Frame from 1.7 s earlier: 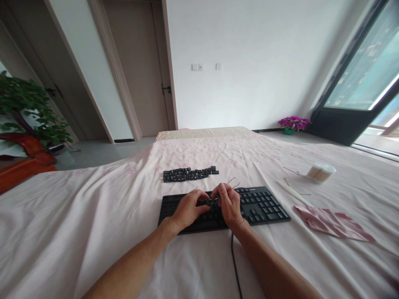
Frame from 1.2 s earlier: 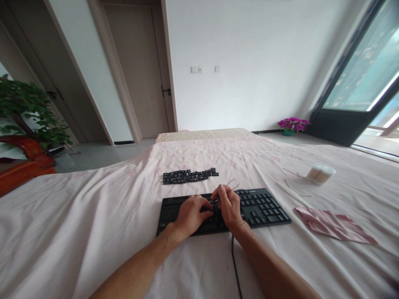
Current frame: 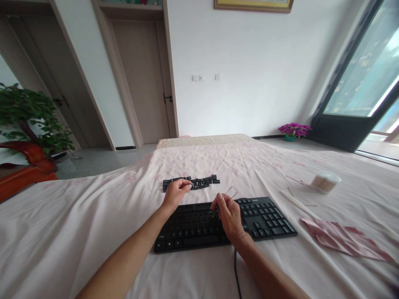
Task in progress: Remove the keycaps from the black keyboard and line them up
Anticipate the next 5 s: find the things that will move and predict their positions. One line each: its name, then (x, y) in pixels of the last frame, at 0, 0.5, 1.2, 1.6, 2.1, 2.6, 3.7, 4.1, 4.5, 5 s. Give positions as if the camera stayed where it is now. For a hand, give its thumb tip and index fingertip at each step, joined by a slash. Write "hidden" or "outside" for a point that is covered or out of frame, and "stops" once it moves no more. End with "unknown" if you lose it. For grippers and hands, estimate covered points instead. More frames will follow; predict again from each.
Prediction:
black wire keycap puller: (221, 203) (220, 202) (219, 202) (219, 201) (219, 202) (218, 202) (219, 209) (216, 212) (213, 218) (215, 218)
black keycap: (190, 184) (188, 173) (191, 177) (191, 177) (190, 177) (190, 177) hidden hidden hidden hidden
left hand: (191, 186)/(191, 184) (187, 174)/(188, 173) (191, 177)/(192, 176) (191, 178)/(192, 177) (195, 177)/(194, 178) (208, 194)/(209, 196) (209, 224)/(215, 219) (216, 223)/(216, 224) (218, 218)/(215, 223) (217, 218)/(216, 223)
right hand: (219, 195)/(215, 209) (218, 195)/(214, 209) (216, 195)/(213, 209) (216, 196)/(213, 209) (215, 195)/(213, 209) (215, 195)/(212, 209) (216, 200)/(217, 219) (210, 208)/(215, 223) (215, 209)/(220, 225) (218, 206)/(219, 224)

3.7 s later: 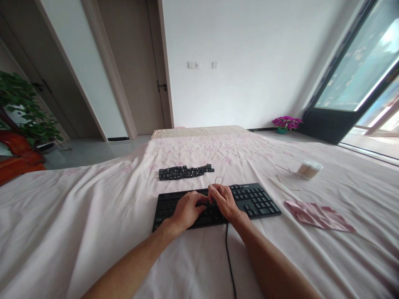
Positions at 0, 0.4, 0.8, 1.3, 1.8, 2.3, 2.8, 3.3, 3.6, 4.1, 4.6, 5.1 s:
black wire keycap puller: (214, 193) (210, 196) (208, 201) (209, 201) (189, 180) (170, 182) stops
black keycap: hidden hidden hidden hidden hidden hidden (201, 187) (190, 162) (188, 164) stops
left hand: (204, 207)/(209, 202) (210, 206)/(210, 207) (212, 202)/(209, 206) (212, 201)/(210, 206) (192, 188)/(192, 187) (174, 192)/(175, 191) stops
right hand: (211, 185)/(212, 202) (205, 192)/(210, 206) (210, 193)/(214, 207) (212, 190)/(213, 206) (207, 194)/(204, 190) (211, 199)/(204, 201) (202, 187)/(201, 186) (192, 162)/(189, 161) (190, 164)/(189, 164) stops

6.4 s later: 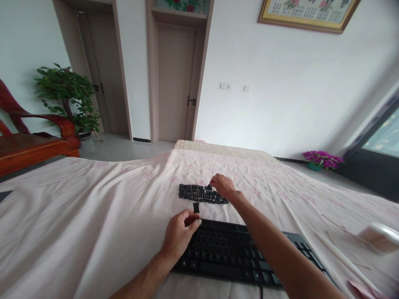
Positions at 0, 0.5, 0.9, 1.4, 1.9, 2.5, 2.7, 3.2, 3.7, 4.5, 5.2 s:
black wire keycap puller: (196, 208) (187, 203) (189, 204) stops
black keycap: (211, 185) (207, 201) (208, 209) stops
right hand: (213, 184)/(212, 185) (211, 200)/(209, 200) (213, 206)/(211, 207) (212, 207)/(210, 208) (212, 207)/(210, 207) (213, 208)/(210, 207) stops

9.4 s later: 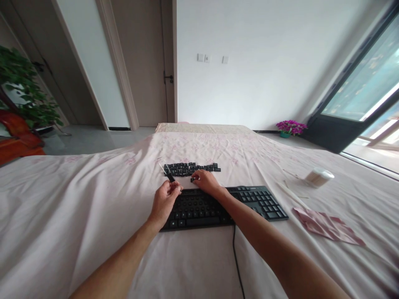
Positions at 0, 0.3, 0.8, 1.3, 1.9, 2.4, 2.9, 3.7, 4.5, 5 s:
black wire keycap puller: (171, 178) (169, 177) (191, 188) (234, 173) (241, 183) (237, 191) (231, 195) (220, 199) (208, 200) (202, 203)
left hand: (181, 186)/(180, 185) (176, 183)/(177, 184) (189, 193)/(191, 198) (167, 181)/(170, 181) (168, 187)/(170, 185) stops
right hand: (196, 181)/(193, 178) (196, 181)/(193, 177) (194, 191)/(189, 189) (241, 170)/(232, 170) (246, 177)/(239, 181) (240, 182)/(233, 188) (232, 186)/(227, 192) (222, 193)/(218, 196) (210, 197)/(205, 198) (203, 202)/(198, 202)

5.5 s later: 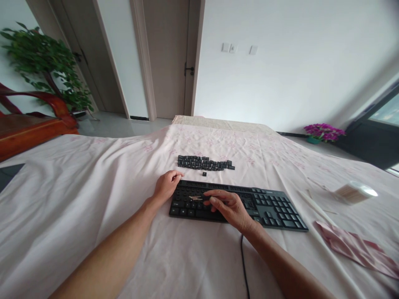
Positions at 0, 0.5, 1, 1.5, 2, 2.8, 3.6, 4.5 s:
black wire keycap puller: (208, 198) (200, 198) (220, 185) (218, 149) (211, 152) (203, 154) (196, 155) hidden
right hand: (211, 198)/(204, 196) (205, 202)/(198, 198) (227, 181)/(218, 181) (221, 147)/(218, 147) (214, 150)/(210, 150) (205, 153)/(202, 152) (199, 155)/(196, 153) (217, 156)/(212, 157)

